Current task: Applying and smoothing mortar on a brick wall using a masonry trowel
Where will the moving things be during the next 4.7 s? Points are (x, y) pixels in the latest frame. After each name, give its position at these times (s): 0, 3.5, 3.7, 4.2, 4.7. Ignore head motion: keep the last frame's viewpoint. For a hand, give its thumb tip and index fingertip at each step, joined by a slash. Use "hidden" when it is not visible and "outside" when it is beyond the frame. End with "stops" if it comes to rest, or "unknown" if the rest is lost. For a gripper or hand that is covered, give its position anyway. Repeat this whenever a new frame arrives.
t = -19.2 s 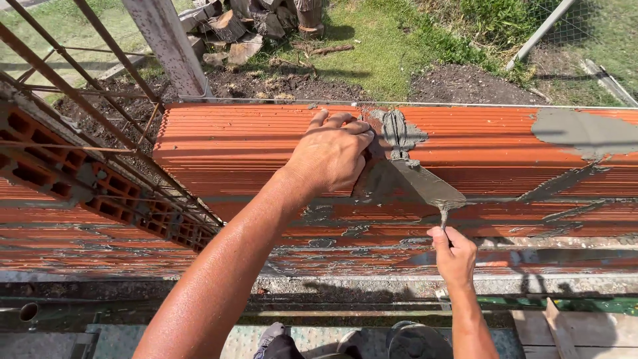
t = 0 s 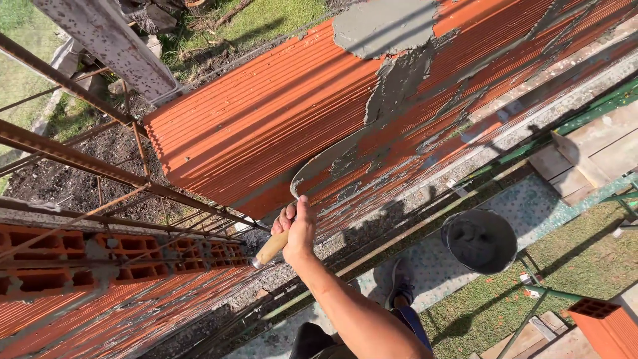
metal masonry trowel with wooden handle: (304, 179) (368, 186) (317, 241) (272, 232) (335, 180)
right hand: (308, 196)/(291, 217) (389, 221)/(405, 236) (356, 251)/(380, 247) (312, 224)/(331, 230) (375, 171)/(389, 179)

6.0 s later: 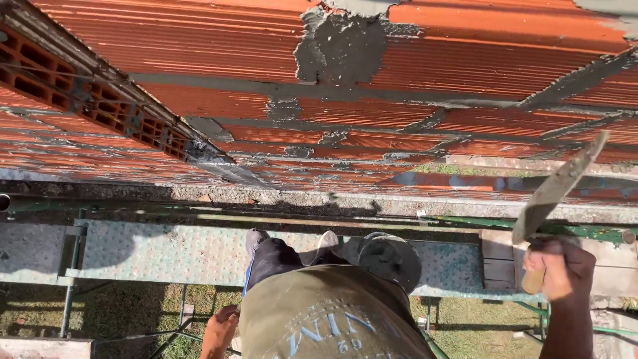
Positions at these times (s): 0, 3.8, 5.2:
metal masonry trowel with wooden handle: (553, 194) (488, 133) (497, 112)
left hand: (234, 316)/(237, 306) (227, 289)/(226, 285) (238, 297)/(237, 290)
right hand: (539, 243)/(539, 267) (520, 180)/(526, 166) (531, 148)/(533, 135)

